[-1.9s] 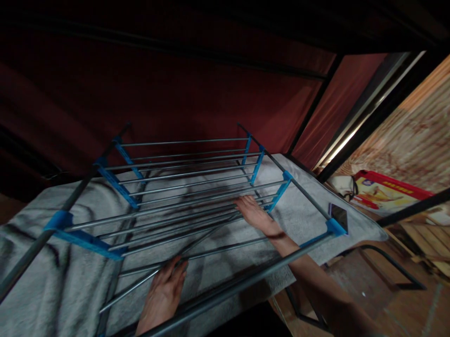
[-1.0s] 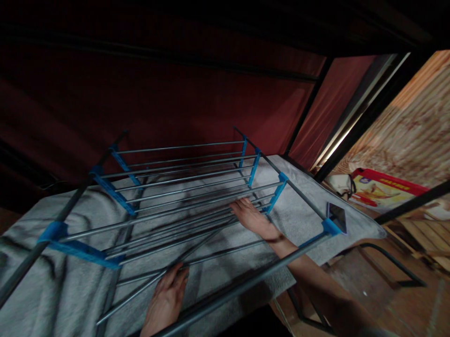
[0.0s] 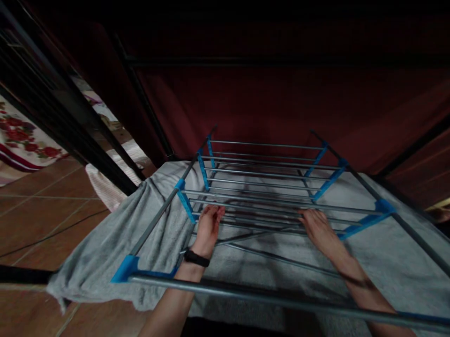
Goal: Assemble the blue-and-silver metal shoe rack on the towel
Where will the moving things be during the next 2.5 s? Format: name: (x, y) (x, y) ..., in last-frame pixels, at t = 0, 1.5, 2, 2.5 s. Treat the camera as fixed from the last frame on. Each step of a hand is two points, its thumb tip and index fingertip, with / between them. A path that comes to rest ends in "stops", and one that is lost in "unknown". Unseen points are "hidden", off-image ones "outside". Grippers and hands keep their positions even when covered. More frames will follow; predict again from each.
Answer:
blue-and-silver metal shoe rack: (264, 211) (254, 217) (254, 213) (255, 212)
left hand: (218, 207)/(216, 209) (202, 210)/(203, 212) (194, 208)/(194, 206) (194, 208)/(196, 206)
right hand: (300, 221)/(297, 219) (186, 209)/(191, 206) (185, 208)/(193, 203) unknown

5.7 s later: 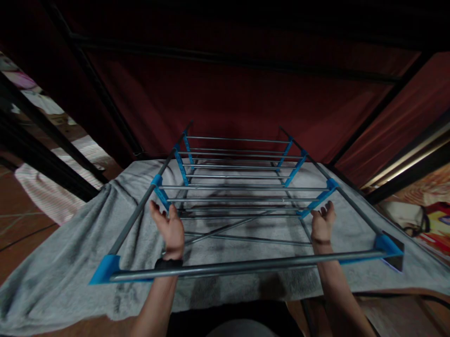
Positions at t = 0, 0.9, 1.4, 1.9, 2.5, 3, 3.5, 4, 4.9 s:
silver metal rod: (225, 227) (235, 240) (239, 236) (229, 240) (230, 247) (234, 258) (234, 263) (235, 267) (241, 278)
left hand: (174, 208)/(159, 201) (209, 240)/(219, 237) (210, 233)/(220, 232) (198, 244)/(208, 241) (211, 248)/(216, 245) (216, 257)/(224, 253) (215, 262)/(225, 256) (217, 268)/(226, 260) (156, 269)/(156, 263)

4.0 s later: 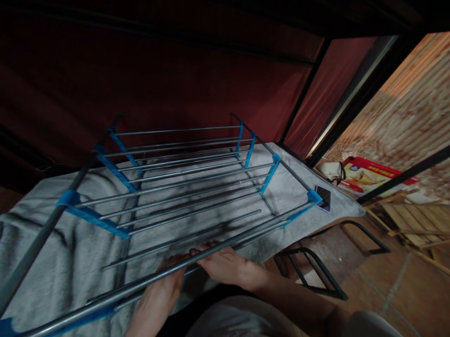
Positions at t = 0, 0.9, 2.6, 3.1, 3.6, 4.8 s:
blue-and-silver metal shoe rack: (197, 187) (191, 199) (180, 199) (182, 196) (184, 195) (190, 194)
silver metal rod: (200, 262) (210, 266) (214, 262) (215, 259) hidden hidden
left hand: (183, 270)/(193, 258) (95, 306)/(96, 300) outside/(64, 318) outside/(45, 322) outside/(59, 313) outside/(55, 313)
right hand: (202, 265)/(190, 259) (205, 266)/(200, 264) (111, 303)/(125, 296) (112, 311)/(119, 302) unknown

